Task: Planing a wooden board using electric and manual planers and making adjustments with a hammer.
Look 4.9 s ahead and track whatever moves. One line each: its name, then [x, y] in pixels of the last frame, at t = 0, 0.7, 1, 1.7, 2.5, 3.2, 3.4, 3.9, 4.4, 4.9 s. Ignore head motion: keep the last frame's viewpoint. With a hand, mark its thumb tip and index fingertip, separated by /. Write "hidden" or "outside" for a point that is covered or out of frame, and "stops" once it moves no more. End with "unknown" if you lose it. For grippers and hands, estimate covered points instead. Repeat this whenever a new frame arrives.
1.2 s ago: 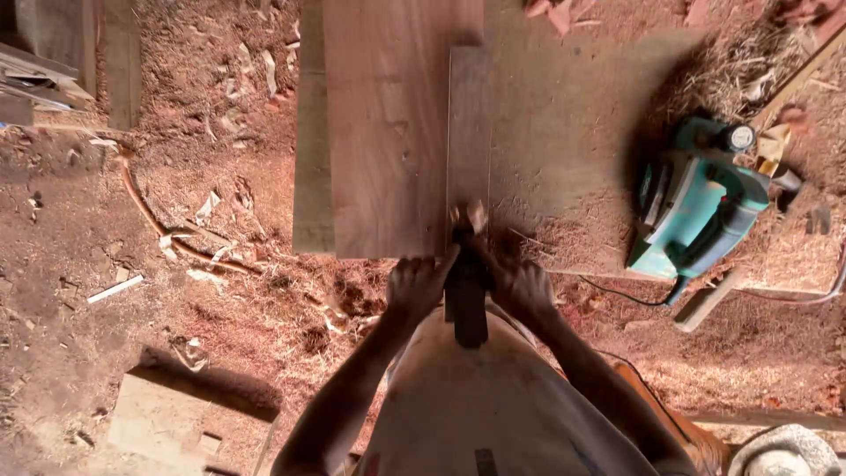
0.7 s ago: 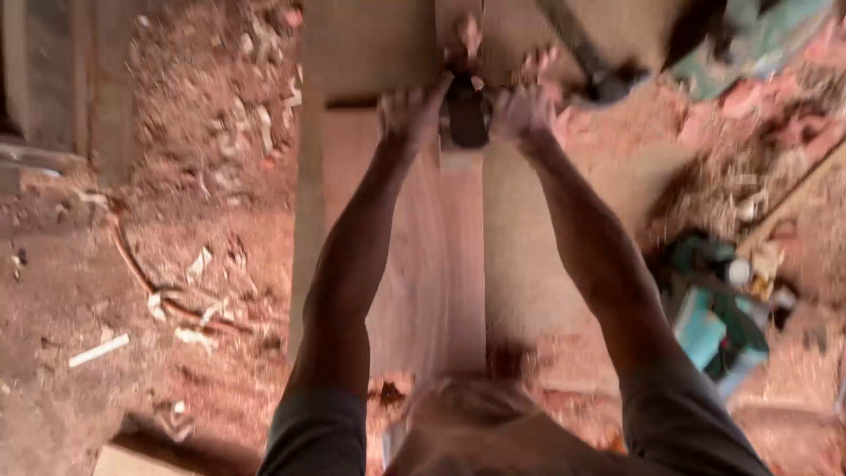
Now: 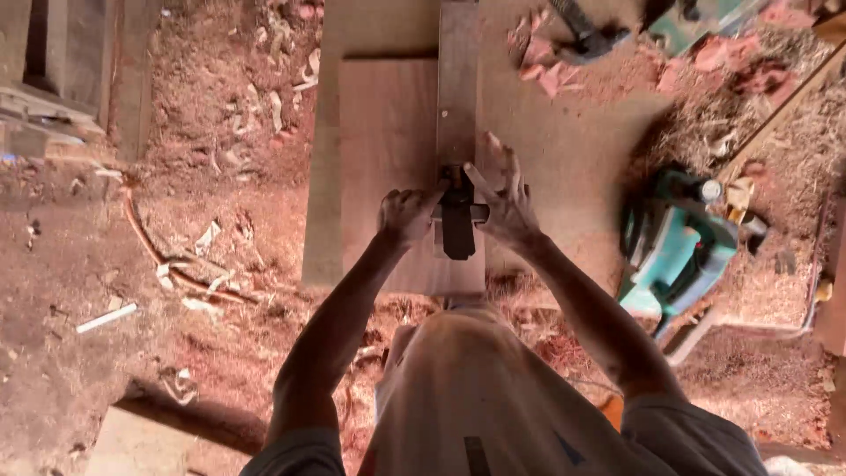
long wooden hand plane: [457, 143] [444, 22] outside [478, 201] [486, 55] outside outside [378, 238] [371, 218] [371, 218]
wide reddish wooden board: [407, 172] [407, 172] [407, 172] [407, 172] [407, 172] [407, 172] [407, 172] [407, 172] [393, 154] [444, 148]
left hand: [426, 214]/[446, 185] [447, 150]/[445, 108] [421, 60]/[449, 18] [434, 316]/[459, 291] [447, 167]/[466, 142] [427, 43]/[443, 7] [418, 74]/[438, 34] [391, 316]/[415, 288] [388, 238]/[358, 192] [431, 230]/[408, 184]
right hand: [481, 211]/[466, 161] [479, 140]/[487, 123] [497, 31]/[473, 14] [488, 335]/[488, 307] [480, 183]/[504, 162] [487, 35]/[479, 10] [486, 51]/[462, 34] [447, 319]/[439, 300] [456, 252]/[474, 232] [496, 254]/[517, 215]

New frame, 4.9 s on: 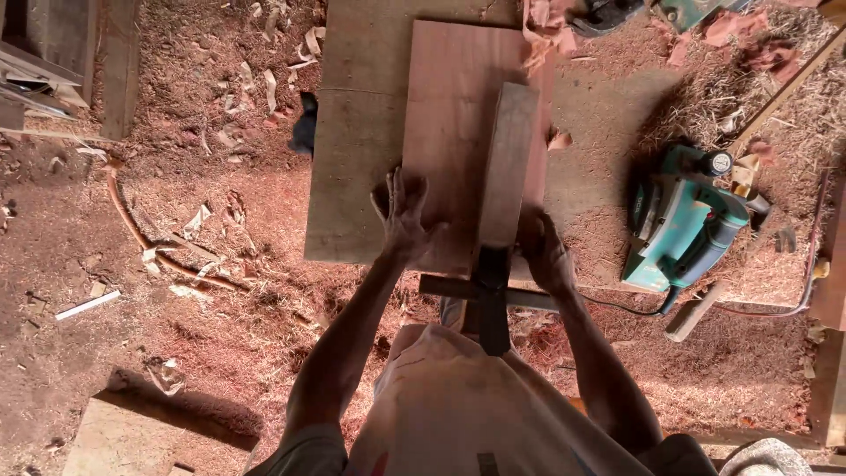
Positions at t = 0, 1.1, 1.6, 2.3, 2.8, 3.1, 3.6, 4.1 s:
long wooden hand plane: [501, 214] outside outside [426, 46] outside [448, 163] outside outside
wide reddish wooden board: [468, 145] [487, 130] stops
left hand: [450, 227]/[427, 181] [450, 73]/[454, 22] [441, 64]/[460, 39] [414, 203]/[431, 171] [428, 77]/[451, 31] [416, 269]/[442, 238] [450, 67]/[461, 25] [442, 144]/[457, 105]
right hand: [513, 251]/[535, 213] [490, 48]/[479, 38] [484, 78]/[471, 47] [465, 200]/[474, 179] [490, 71]/[471, 33] [476, 275]/[462, 243] [505, 54]/[501, 42] [487, 156]/[503, 131]

